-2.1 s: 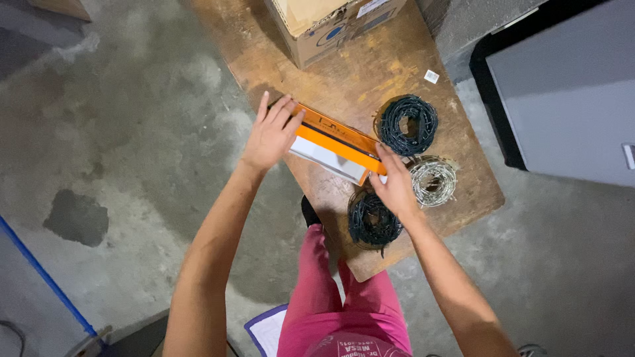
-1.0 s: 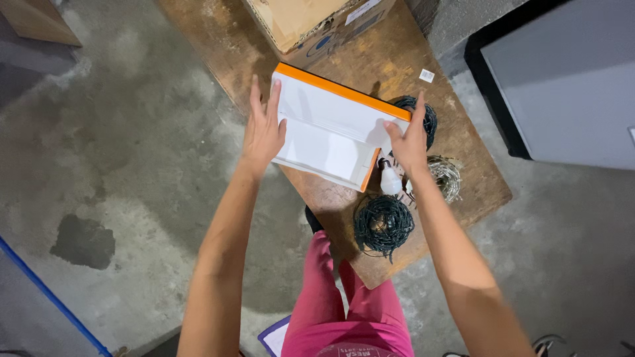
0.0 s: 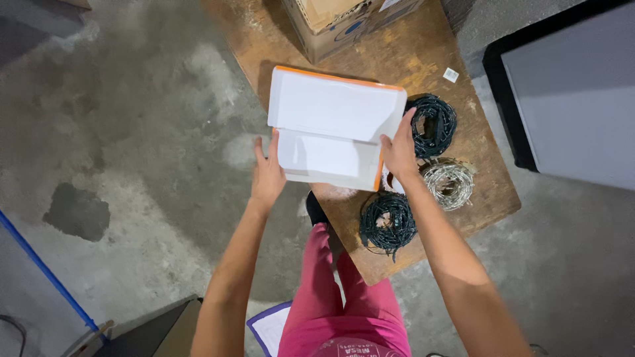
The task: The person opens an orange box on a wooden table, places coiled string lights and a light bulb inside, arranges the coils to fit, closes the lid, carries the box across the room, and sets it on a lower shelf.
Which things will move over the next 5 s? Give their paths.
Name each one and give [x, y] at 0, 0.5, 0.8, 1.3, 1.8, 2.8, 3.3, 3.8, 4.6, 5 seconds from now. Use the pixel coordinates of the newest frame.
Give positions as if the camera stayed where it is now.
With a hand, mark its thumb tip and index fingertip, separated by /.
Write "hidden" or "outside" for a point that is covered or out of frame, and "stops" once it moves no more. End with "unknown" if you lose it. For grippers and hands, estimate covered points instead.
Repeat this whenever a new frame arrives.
left hand: [276, 166]/[273, 132] [287, 143]/[298, 119] [285, 136]/[290, 117] [285, 137]/[290, 124] [285, 127]/[288, 116] [283, 129]/[288, 115] [299, 170]/[303, 149] [298, 182]/[310, 170] [304, 191]/[317, 171] [325, 237]/[329, 214]
right hand: [382, 135]/[416, 106] [376, 147]/[381, 116] [386, 145]/[378, 121] [386, 145]/[377, 122] [382, 137]/[376, 118] [385, 144]/[372, 121] [358, 176]/[364, 151] [359, 187]/[351, 169] [352, 201]/[354, 180] [368, 236]/[378, 220]

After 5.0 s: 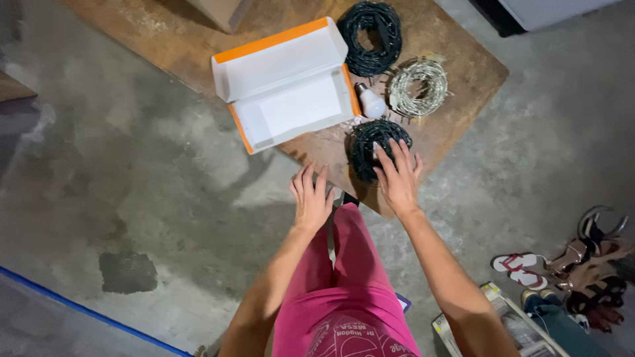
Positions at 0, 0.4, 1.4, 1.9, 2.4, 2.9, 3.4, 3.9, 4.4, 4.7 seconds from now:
dark green string light coil: [379, 150] [379, 150] [397, 158] [399, 158] [399, 156] [401, 158] [399, 170] [404, 194] [407, 198] [398, 188]
left hand: [334, 190]/[326, 166] [373, 193]/[346, 176] [400, 176]/[368, 180] [400, 171]/[369, 178] [398, 170]/[369, 180] [398, 174]/[370, 179] [387, 182]/[363, 177] [399, 202]/[380, 193] [401, 205]/[375, 191] [395, 197]/[354, 187]
right hand: [377, 170]/[378, 149] [413, 176]/[422, 154] [408, 164]/[427, 137] [401, 163]/[430, 147] [404, 164]/[427, 146] [405, 168]/[427, 150] [406, 177]/[420, 164] [410, 200]/[415, 188] [415, 198]/[424, 186] [408, 187]/[420, 172]

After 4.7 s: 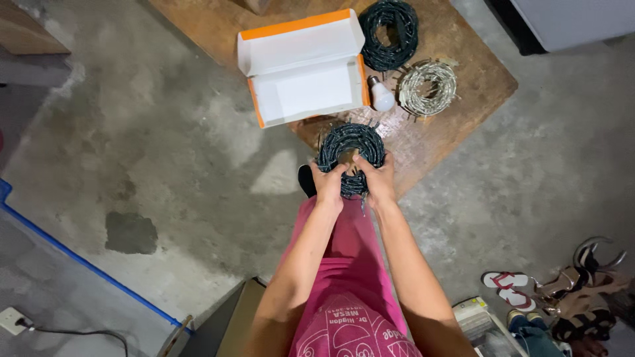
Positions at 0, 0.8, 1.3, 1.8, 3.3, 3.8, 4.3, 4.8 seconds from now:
orange box with white interior: [303, 68] [303, 68] [303, 68] [303, 68] [314, 56] [311, 60] [312, 55] [317, 47]
dark green string light coil: [350, 158] [330, 114] [321, 97] [332, 95] [332, 100] [334, 101] [332, 98] [333, 93]
left hand: [347, 166]/[317, 155] [334, 124]/[313, 121] [334, 106]/[324, 101] [339, 105]/[339, 100] [349, 109]/[346, 108] [348, 105]/[348, 103] [344, 103]/[341, 101] [331, 99]/[333, 99]
right hand: [356, 156]/[372, 147] [337, 119]/[344, 100] [333, 99]/[333, 75] [342, 94]/[339, 74] [354, 92]/[344, 68] [351, 90]/[338, 65] [347, 90]/[340, 62] [349, 89]/[343, 55]

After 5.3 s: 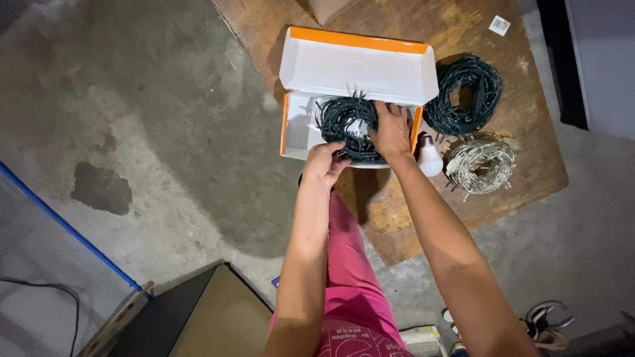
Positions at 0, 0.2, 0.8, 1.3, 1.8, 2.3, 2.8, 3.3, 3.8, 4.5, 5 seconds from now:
dark green string light coil: [354, 128] [354, 128] [354, 129] [356, 128] [357, 126] [353, 126] [355, 126] [360, 130] [369, 135] [377, 136] [377, 136]
left hand: [341, 142]/[343, 143] [328, 145]/[333, 146] [358, 144]/[363, 120] [355, 149]/[358, 108] [353, 145]/[346, 99] [341, 159]/[342, 106] [338, 156]/[339, 100] [329, 161]/[327, 106] [324, 156]/[309, 109] [312, 156]/[311, 113] [316, 151]/[312, 111]
right hand: [372, 131]/[377, 97] [374, 131]/[375, 95] [372, 131]/[376, 95] [366, 133]/[388, 93] [364, 131]/[391, 94] [357, 158]/[381, 102] [360, 156]/[378, 99] [348, 159]/[346, 112] [331, 163]/[323, 127] [338, 154]/[329, 131] [343, 155]/[336, 130]

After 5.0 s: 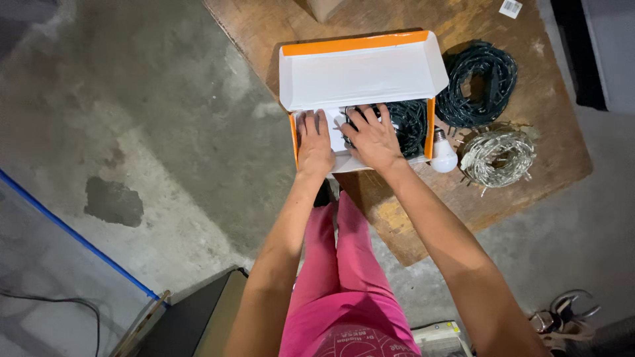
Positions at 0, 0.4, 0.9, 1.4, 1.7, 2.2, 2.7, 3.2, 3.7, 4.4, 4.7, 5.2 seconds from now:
orange box with white interior: [360, 99] [360, 99] [360, 99] [360, 99] [360, 99] [360, 99] [360, 99] [352, 99] [351, 96] [335, 96] [334, 96] [330, 97]
dark green string light coil: [387, 129] [383, 126] [373, 124] [364, 126] [363, 125] [364, 122] [360, 120] [352, 119] [355, 119] [350, 119] [350, 120] [356, 118]
left hand: [326, 150]/[318, 109] [335, 149]/[319, 111] [361, 156]/[354, 112] [355, 156]/[362, 115] [357, 155]/[363, 115] [358, 152]/[363, 115] [377, 149]/[389, 119] [379, 136]/[406, 106] [397, 111]/[398, 109] [395, 120]/[411, 95] [387, 127]/[405, 100] [364, 155]/[376, 106]
right hand: [353, 151]/[344, 127] [351, 146]/[350, 125] [374, 152]/[394, 124] [374, 144]/[404, 118] [370, 142]/[403, 113] [373, 157]/[398, 129] [384, 158]/[407, 143] [387, 161]/[399, 141] [382, 162]/[396, 147] [376, 161]/[403, 137] [380, 163]/[401, 136] [371, 155]/[395, 120]

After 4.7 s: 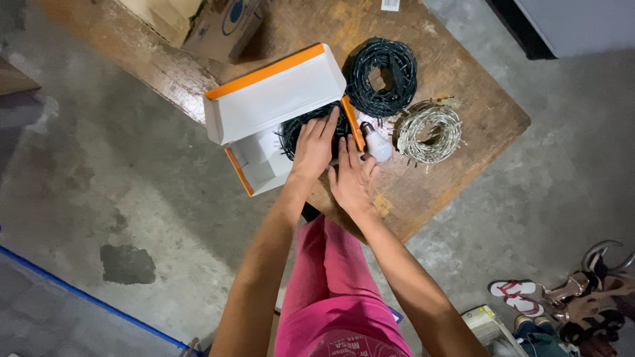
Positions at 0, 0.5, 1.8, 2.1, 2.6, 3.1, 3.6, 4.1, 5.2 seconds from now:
orange box with white interior: [282, 119] [284, 120] [296, 118] stops
dark green string light coil: [315, 134] [319, 131] [323, 134] [323, 134] [327, 133] [326, 130] [334, 133] stops
left hand: [329, 135]/[335, 108] [316, 166]/[310, 120] [315, 162]/[314, 132] [308, 157]/[277, 138] [325, 155]/[291, 137] [322, 156]/[289, 133] [332, 175]/[304, 148] [371, 205]/[351, 175] [469, 213]/[450, 187]
right hand: [331, 170]/[343, 141] [321, 164]/[331, 128] [327, 164]/[335, 125] [326, 164]/[336, 129] [327, 159]/[337, 134] [332, 162]/[338, 134] [340, 179]/[349, 150] [380, 207]/[397, 179] [497, 205]/[528, 177]

